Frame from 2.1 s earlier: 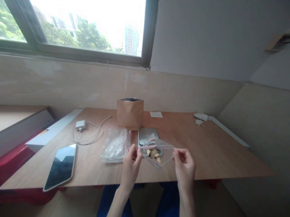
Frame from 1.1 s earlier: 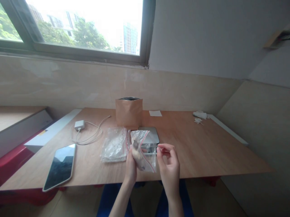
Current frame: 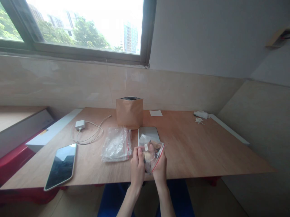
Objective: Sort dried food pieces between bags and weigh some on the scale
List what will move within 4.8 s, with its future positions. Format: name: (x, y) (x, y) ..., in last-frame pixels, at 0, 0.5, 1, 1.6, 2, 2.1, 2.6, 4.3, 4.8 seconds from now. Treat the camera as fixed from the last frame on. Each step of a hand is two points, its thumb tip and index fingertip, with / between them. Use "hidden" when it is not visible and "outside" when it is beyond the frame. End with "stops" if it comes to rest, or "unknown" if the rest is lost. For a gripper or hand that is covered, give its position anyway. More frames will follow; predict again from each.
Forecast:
clear zip bag with red seal: (150, 154) (151, 154) (138, 149) (125, 132) (123, 134) stops
handful of dried peel pieces: (152, 151) (154, 149) (162, 150) (162, 149) (148, 111) (141, 97) (134, 88) hidden hidden
small dried peel piece: hidden hidden (141, 157) (126, 137) (124, 141) (125, 140) (124, 140) hidden hidden
left hand: (141, 149)/(144, 150) (141, 149)/(143, 151) (132, 145)/(135, 147) (122, 134)/(125, 132) (122, 136)/(124, 134) (122, 136)/(124, 134) (122, 136)/(123, 134) (121, 135)/(124, 132) (122, 135)/(124, 132)
right hand: (151, 145)/(151, 143) (151, 146)/(152, 145) (165, 146)/(164, 146) (167, 143)/(163, 144) (150, 106)/(150, 107) (140, 93)/(141, 94) (131, 87)/(132, 87) (121, 136)/(126, 136) (128, 141)/(125, 140)

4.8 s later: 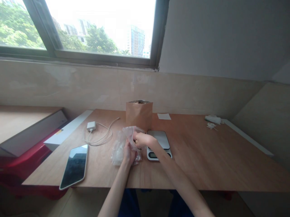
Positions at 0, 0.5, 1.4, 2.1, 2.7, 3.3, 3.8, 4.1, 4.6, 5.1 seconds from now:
clear zip bag with red seal: (131, 138) (134, 136) (134, 136) (143, 136) (156, 150) (129, 148) stops
left hand: (131, 138)/(133, 135) (131, 137)/(134, 136) (133, 136)/(134, 135) (130, 138)/(132, 136) (139, 133)/(141, 133) (122, 134)/(110, 128) (134, 144)/(133, 138) (134, 143)/(133, 138) (134, 144)/(134, 139) (130, 136)/(133, 134)
right hand: (137, 145)/(134, 143) (140, 98)/(139, 94) (144, 106)/(140, 102) (151, 132)/(149, 131) (164, 141)/(160, 141) (170, 152)/(163, 151) (171, 157)/(162, 156) (173, 160)/(162, 155) (184, 141)/(181, 137) (184, 143)/(180, 139)

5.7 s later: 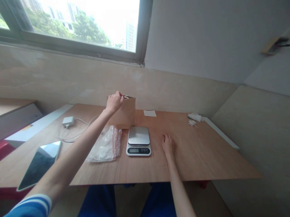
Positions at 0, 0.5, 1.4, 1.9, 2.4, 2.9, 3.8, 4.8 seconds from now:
tan dried peel piece: hidden hidden hidden hidden hidden (138, 111) (138, 133) (138, 133)
left hand: (122, 96)/(122, 96) (126, 99)/(123, 99) (126, 100)/(123, 98) (124, 101)/(123, 103) (126, 95)/(126, 96) (141, 108)/(140, 108) (127, 92)/(127, 91) (128, 99)/(123, 102)

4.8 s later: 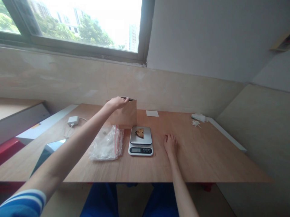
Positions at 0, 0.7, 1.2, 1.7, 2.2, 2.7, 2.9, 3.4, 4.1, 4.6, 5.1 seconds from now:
dark dried peel piece: hidden hidden hidden hidden hidden hidden (125, 95) (137, 130) (139, 136) (139, 139) (137, 145)
left hand: (130, 98)/(125, 102) (128, 100)/(127, 102) (127, 101)/(127, 102) (132, 99)/(125, 103) (133, 100)/(126, 102) (131, 99)/(126, 104) (129, 95)/(125, 97) (141, 133)/(139, 134) (139, 136)/(139, 135) (138, 140)/(139, 135) (125, 97)/(125, 91)

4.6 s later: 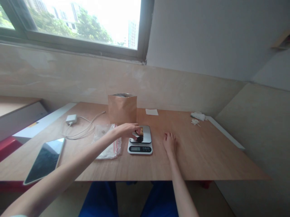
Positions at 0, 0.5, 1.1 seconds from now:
dark dried peel piece: (139, 138) (136, 144) (136, 144)
left hand: (137, 139)/(139, 133) (124, 95)/(124, 89) (119, 108)/(120, 110)
right hand: (167, 136)/(165, 134) (166, 136)/(163, 134) (137, 148)/(132, 143)

